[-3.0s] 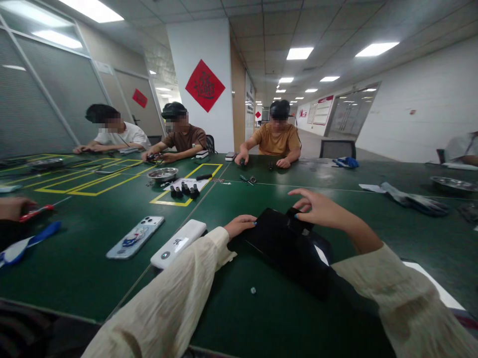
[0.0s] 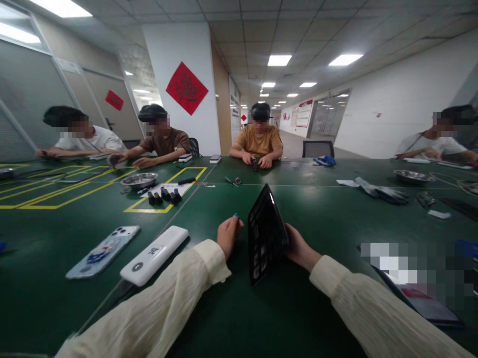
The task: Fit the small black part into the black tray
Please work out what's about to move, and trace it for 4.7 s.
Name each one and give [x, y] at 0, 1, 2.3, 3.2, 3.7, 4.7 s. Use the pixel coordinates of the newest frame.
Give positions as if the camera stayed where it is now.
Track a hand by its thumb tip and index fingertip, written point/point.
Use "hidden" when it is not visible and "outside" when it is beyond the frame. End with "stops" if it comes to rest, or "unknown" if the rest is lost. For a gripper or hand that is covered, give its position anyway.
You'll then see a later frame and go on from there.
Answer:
left hand: [238, 215]/[241, 227] [245, 216]/[242, 231] [248, 220]/[247, 231] [237, 215]/[239, 229] [254, 228]/[252, 233] [248, 225]/[252, 224]

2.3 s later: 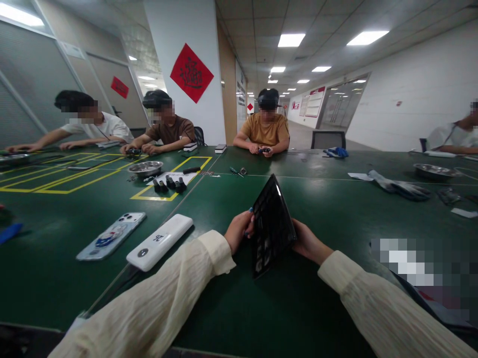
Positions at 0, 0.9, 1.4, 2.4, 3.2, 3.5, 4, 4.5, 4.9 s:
left hand: [253, 211]/[251, 222] [241, 205]/[243, 219] [259, 219]/[257, 224] [252, 216]/[257, 215] [257, 225]/[255, 224] stops

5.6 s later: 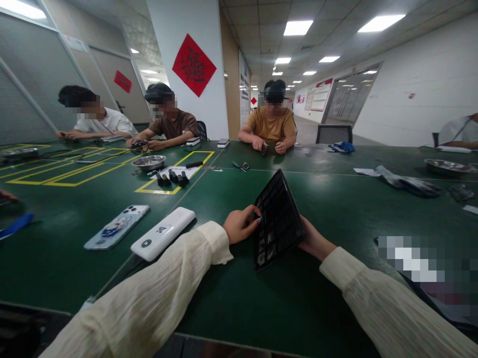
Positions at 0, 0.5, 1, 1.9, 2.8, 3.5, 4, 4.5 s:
black tray: [278, 219] [275, 219] [272, 218] [270, 221] stops
left hand: [259, 222]/[260, 218] [259, 219]/[258, 217] [258, 219]/[255, 224] stops

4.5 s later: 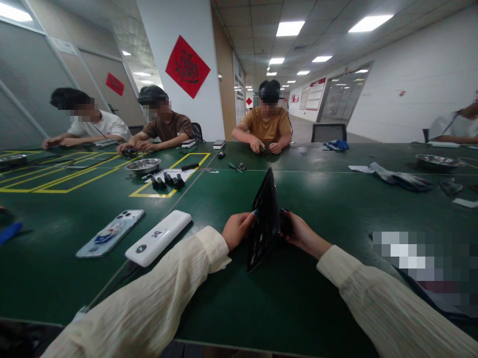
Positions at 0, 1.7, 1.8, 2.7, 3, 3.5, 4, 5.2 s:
black tray: [264, 220] [260, 221] [260, 221] [254, 222] stops
small black mount part: [285, 223] [282, 223] [282, 223] [274, 222] stops

